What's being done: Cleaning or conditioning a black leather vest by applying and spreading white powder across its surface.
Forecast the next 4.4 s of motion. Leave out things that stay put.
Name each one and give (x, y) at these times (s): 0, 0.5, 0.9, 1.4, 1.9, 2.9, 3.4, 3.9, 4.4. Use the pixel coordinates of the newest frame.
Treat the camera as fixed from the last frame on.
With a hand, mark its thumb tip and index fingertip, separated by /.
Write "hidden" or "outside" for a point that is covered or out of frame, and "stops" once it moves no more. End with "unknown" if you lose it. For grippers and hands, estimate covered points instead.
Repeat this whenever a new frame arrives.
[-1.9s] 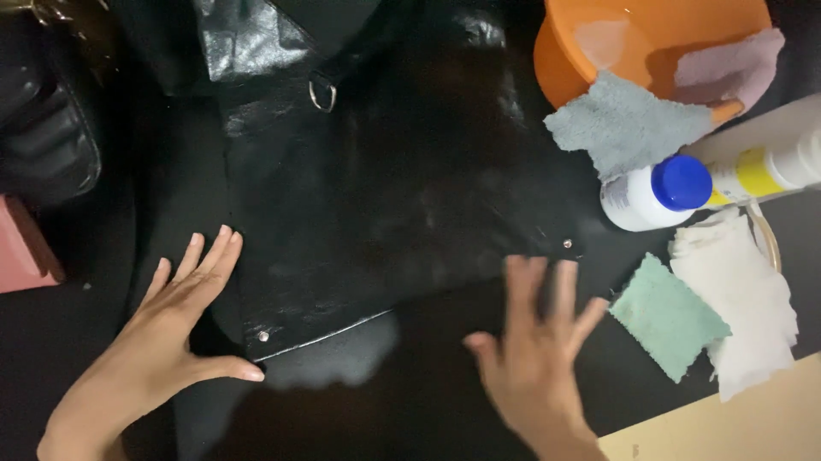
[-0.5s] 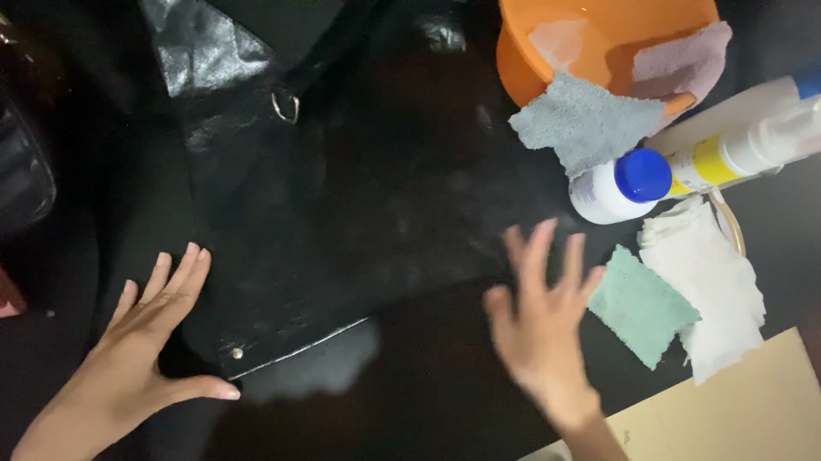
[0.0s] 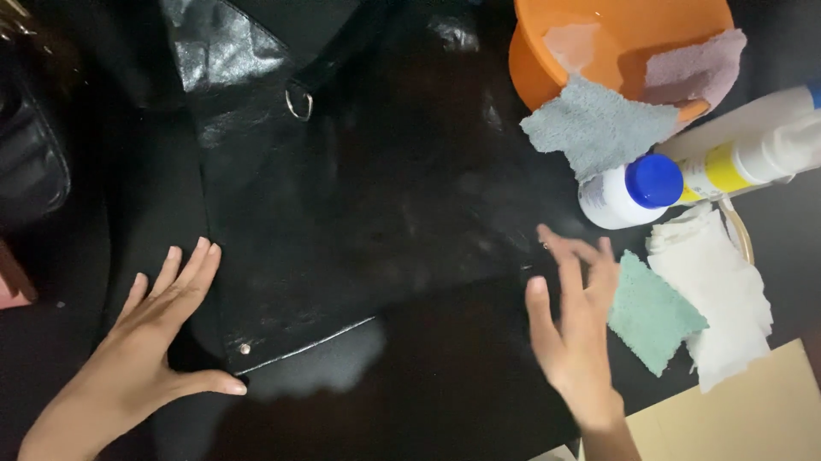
right hand: (537, 275)/(539, 234) (512, 290)/(507, 244) (501, 289)/(548, 220) (531, 259)/(593, 207) (432, 320)/(460, 249) (508, 263)/(566, 197) (526, 261)/(588, 200) (421, 333)/(455, 236) (420, 321)/(417, 259)

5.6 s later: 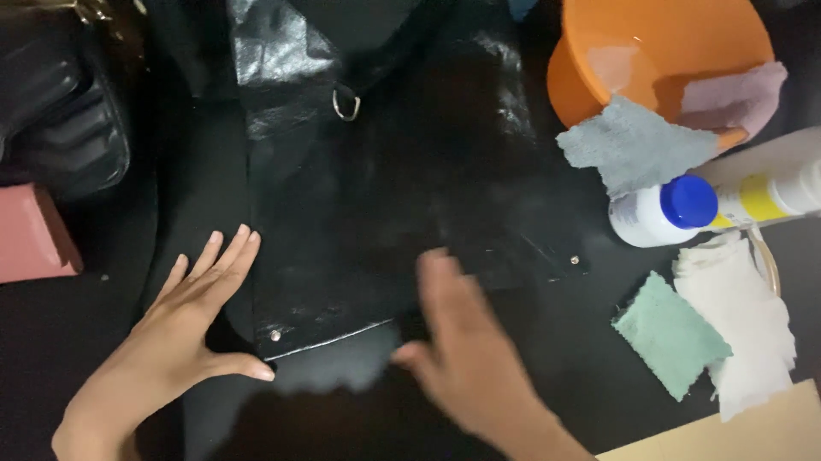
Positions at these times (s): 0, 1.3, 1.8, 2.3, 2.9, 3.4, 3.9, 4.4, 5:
right hand: (397, 350)/(428, 265) (386, 347)/(406, 269) (280, 443)/(272, 328) (422, 365)/(432, 274) (509, 318)/(537, 218) (492, 307)/(526, 205) (444, 379)/(421, 281) (312, 418)/(296, 297) (293, 379)/(275, 277)

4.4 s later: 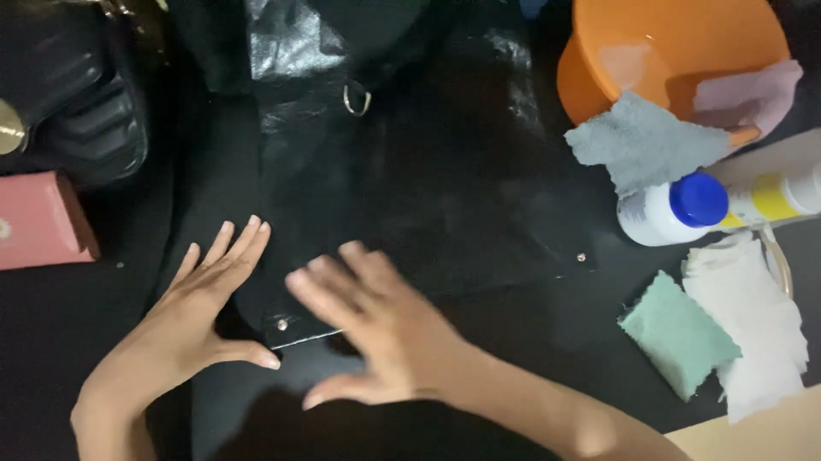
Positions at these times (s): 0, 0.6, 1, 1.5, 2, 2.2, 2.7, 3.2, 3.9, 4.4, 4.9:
left hand: (276, 364)/(268, 231) (279, 366)/(268, 226) (280, 366)/(268, 226) (278, 366)/(267, 227) (274, 368)/(267, 227) (275, 371)/(267, 228) (276, 370)/(266, 228) (278, 366)/(268, 224) (282, 369)/(218, 205) (281, 368)/(254, 218) (278, 368)/(265, 226)
right hand: (315, 405)/(301, 286) (297, 366)/(281, 265) (514, 316)/(564, 222) (474, 280)/(509, 175) (399, 280)/(447, 191) (291, 363)/(316, 239) (285, 337)/(294, 221) (449, 286)/(506, 207) (250, 329)/(234, 232) (358, 272)/(383, 188) (522, 241)/(580, 167)

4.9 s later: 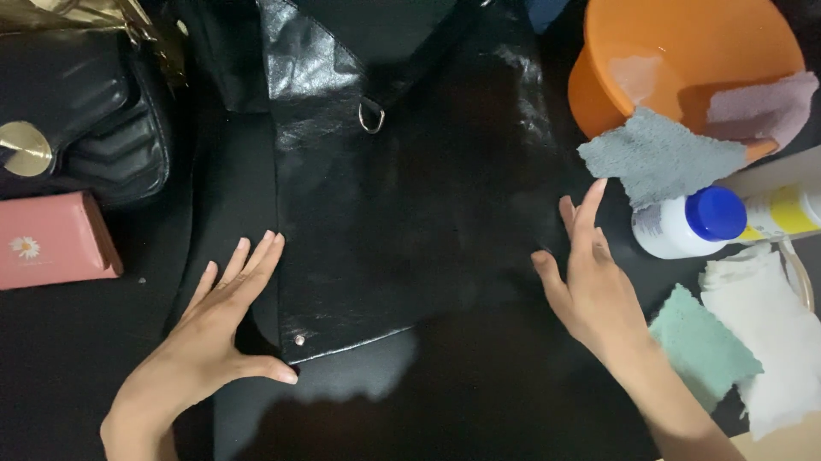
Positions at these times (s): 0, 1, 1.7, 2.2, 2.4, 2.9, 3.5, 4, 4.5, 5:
left hand: (296, 381)/(283, 241) (298, 384)/(281, 240) (292, 385)/(280, 242) (299, 381)/(213, 217) (299, 383)/(226, 224) (301, 382)/(240, 229) (299, 378)/(256, 232) (299, 381)/(273, 240) stops
right hand: (537, 254)/(595, 181) (290, 338)/(285, 234) (500, 277)/(555, 199) (317, 349)/(284, 255) (303, 263)/(288, 169) (297, 353)/(265, 268) (263, 343)/(264, 240) (306, 328)/(332, 218) (329, 320)/(349, 218) (338, 331)/(372, 226)

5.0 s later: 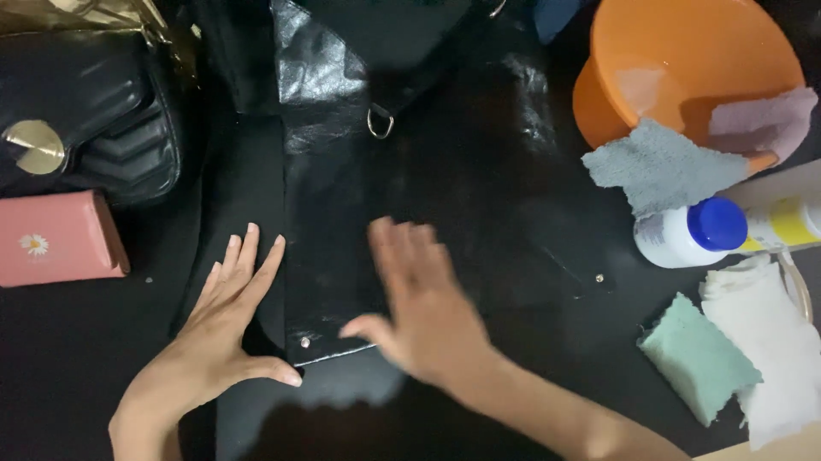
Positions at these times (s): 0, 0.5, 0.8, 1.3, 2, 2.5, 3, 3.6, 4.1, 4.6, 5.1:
black leather vest: (436, 200) (436, 200) (436, 200) (433, 199) (443, 220) (437, 220) stops
left hand: (302, 382)/(283, 243) (301, 382)/(282, 242) (304, 379)/(281, 242) (303, 376)/(285, 242) (304, 389)/(289, 247) (306, 392)/(276, 242) (302, 394)/(268, 244) stops
right hand: (344, 333)/(381, 230) (353, 302)/(392, 206) (482, 265)/(542, 190) (450, 248)/(496, 169) (469, 250)/(518, 179) (517, 265)/(559, 188) (502, 257)/(539, 167) (539, 235)/(533, 194) (518, 259)/(560, 173) (491, 257)/(556, 180) (473, 263)/(511, 181)

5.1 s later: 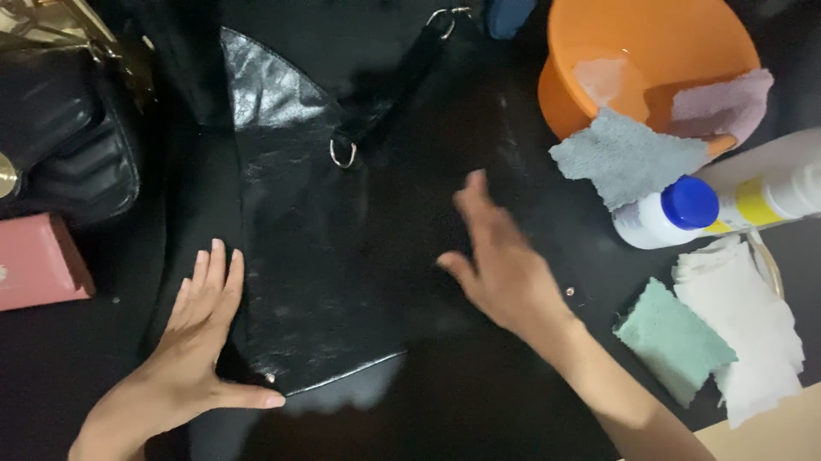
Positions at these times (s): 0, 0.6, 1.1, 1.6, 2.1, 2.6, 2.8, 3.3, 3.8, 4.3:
right hand: (446, 261)/(478, 177) (458, 250)/(483, 175) (413, 248)/(445, 167) (401, 250)/(408, 165) (355, 242)/(384, 147) (310, 283)/(341, 183) (304, 321)/(288, 230) (272, 341)/(268, 230) (256, 279)/(248, 179) (220, 249)/(220, 157)

